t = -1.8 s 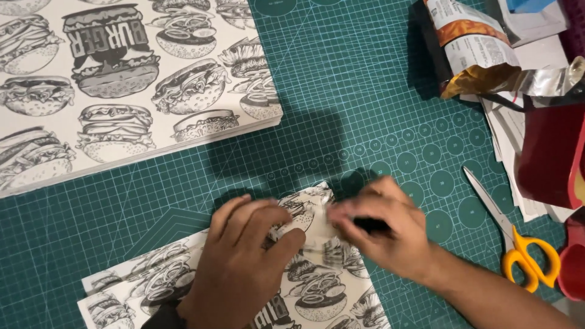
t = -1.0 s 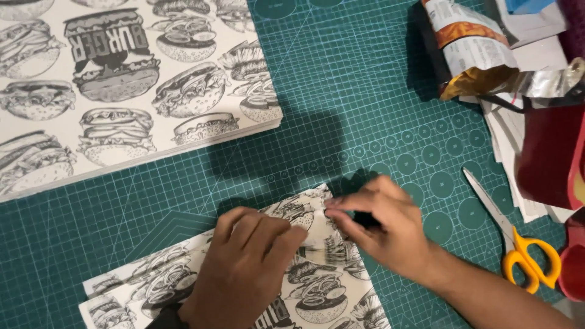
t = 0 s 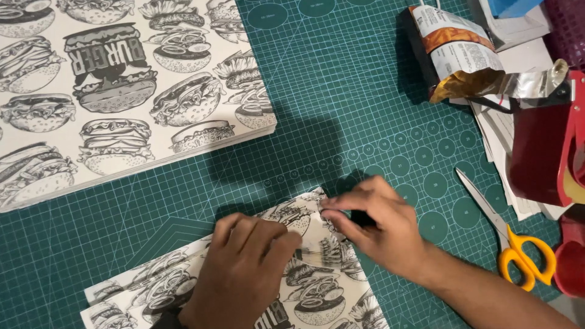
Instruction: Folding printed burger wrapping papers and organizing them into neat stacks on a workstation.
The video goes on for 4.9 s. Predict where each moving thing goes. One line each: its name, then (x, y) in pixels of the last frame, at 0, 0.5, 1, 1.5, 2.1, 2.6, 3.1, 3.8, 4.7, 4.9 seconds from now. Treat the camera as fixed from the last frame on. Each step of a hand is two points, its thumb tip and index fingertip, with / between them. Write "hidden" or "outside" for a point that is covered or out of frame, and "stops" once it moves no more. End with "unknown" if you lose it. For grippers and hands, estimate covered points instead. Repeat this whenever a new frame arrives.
bunch of burger-print wrapping papers: (265, 311) (265, 311) (264, 312) (264, 313) (265, 314) (263, 314) (264, 314) (263, 315) (260, 316) (255, 325)
left hand: (292, 240)/(296, 239) (294, 240)/(295, 238) (294, 240)/(294, 238) (295, 242)/(294, 235) (283, 240)/(293, 243) (288, 242)/(296, 240) (286, 243)/(293, 239) (277, 241)/(290, 243) (282, 247)/(287, 251) (292, 260)/(293, 239)
right hand: (324, 220)/(332, 204) (325, 219)/(331, 212) (330, 221)/(334, 221) (338, 228)/(342, 228) (327, 217)/(337, 198) (325, 218)/(333, 199) (330, 221)/(336, 209) (331, 223)/(338, 205) (328, 283)/(346, 231) (336, 275)/(359, 262)

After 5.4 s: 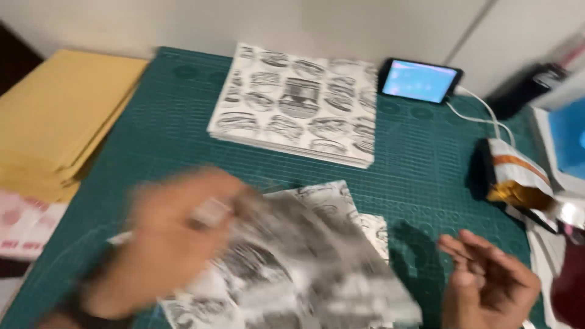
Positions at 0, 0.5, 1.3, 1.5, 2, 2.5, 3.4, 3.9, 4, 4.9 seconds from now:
bunch of burger-print wrapping papers: (288, 274) (112, 174) (143, 145) (145, 144) (147, 145) (156, 149) stops
left hand: (241, 212)/(251, 205) (91, 112)/(88, 108) (119, 89)/(112, 98) (119, 93)/(109, 93) (124, 98)/(110, 87) unknown
right hand: (464, 271)/(498, 257) (370, 266)/(361, 254) (371, 284)/(365, 271) (359, 293)/(352, 260) (357, 290)/(357, 268) (362, 276)/(357, 248) (360, 285)/(351, 253) (361, 273)/(355, 250) (365, 273)/(359, 249) (516, 183)/(524, 202)

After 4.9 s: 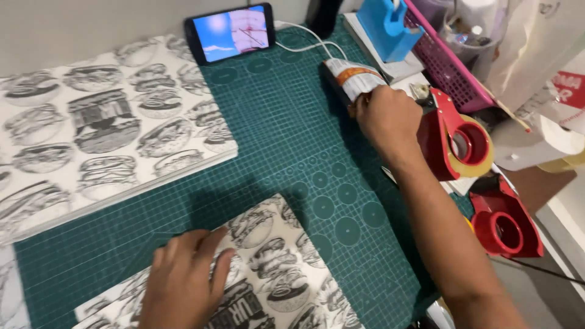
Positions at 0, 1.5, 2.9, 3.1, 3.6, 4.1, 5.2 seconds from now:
ridged orange potato chip: hidden hidden hidden hidden hidden (367, 95) (373, 203)
right hand: (366, 96)/(379, 107) (401, 186)/(425, 198) (367, 80)/(376, 84) (369, 82)/(376, 83) (382, 86)/(384, 93) (375, 93)/(386, 99) (394, 190)/(402, 199)

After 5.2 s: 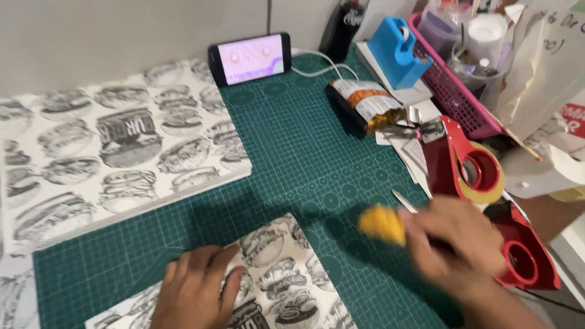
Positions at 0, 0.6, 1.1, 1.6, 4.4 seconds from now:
ridged orange potato chip: (382, 225) (359, 265) (344, 292) (311, 207) hidden
right hand: (403, 213)/(410, 222) outside (349, 273)/(376, 269) (327, 213)/(324, 208) unknown

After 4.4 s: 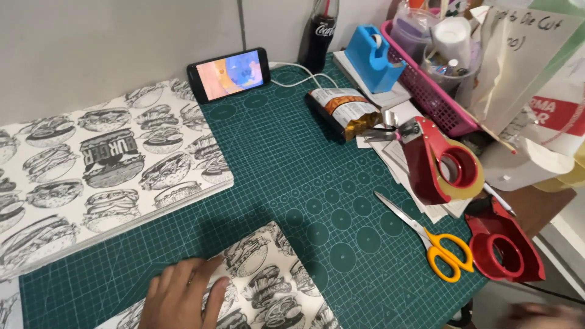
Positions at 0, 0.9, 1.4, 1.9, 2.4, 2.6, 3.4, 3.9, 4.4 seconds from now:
left hand: (227, 283)/(223, 260) (227, 284)/(220, 261) (226, 285)/(219, 259) (226, 284)/(220, 259) (227, 280)/(221, 257) (228, 281)/(220, 257) (257, 248)/(250, 229) (255, 252)/(250, 253) (257, 254)/(249, 259)

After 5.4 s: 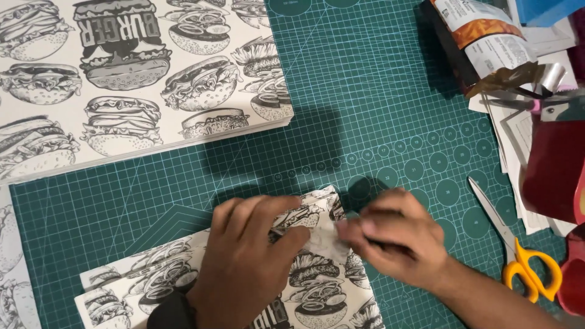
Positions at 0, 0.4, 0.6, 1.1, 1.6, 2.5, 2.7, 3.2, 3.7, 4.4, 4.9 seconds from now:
left hand: (307, 236)/(302, 232) (305, 234)/(302, 237) (307, 236)/(302, 234) (303, 234)/(304, 234) (305, 236)/(307, 231) (291, 230)/(301, 237) (290, 231)/(301, 241) (290, 228)/(301, 237) (295, 230)/(304, 239) (302, 233)/(304, 238) (300, 229)/(304, 236)
right hand: (345, 231)/(365, 220) (339, 220)/(352, 197) (347, 239)/(369, 227) (338, 221)/(352, 193) (337, 219)/(353, 189) (341, 222)/(354, 212) (349, 233)/(368, 229) (337, 222)/(348, 209) (357, 230)/(362, 219) (349, 236)/(366, 230) (339, 228)/(353, 218)

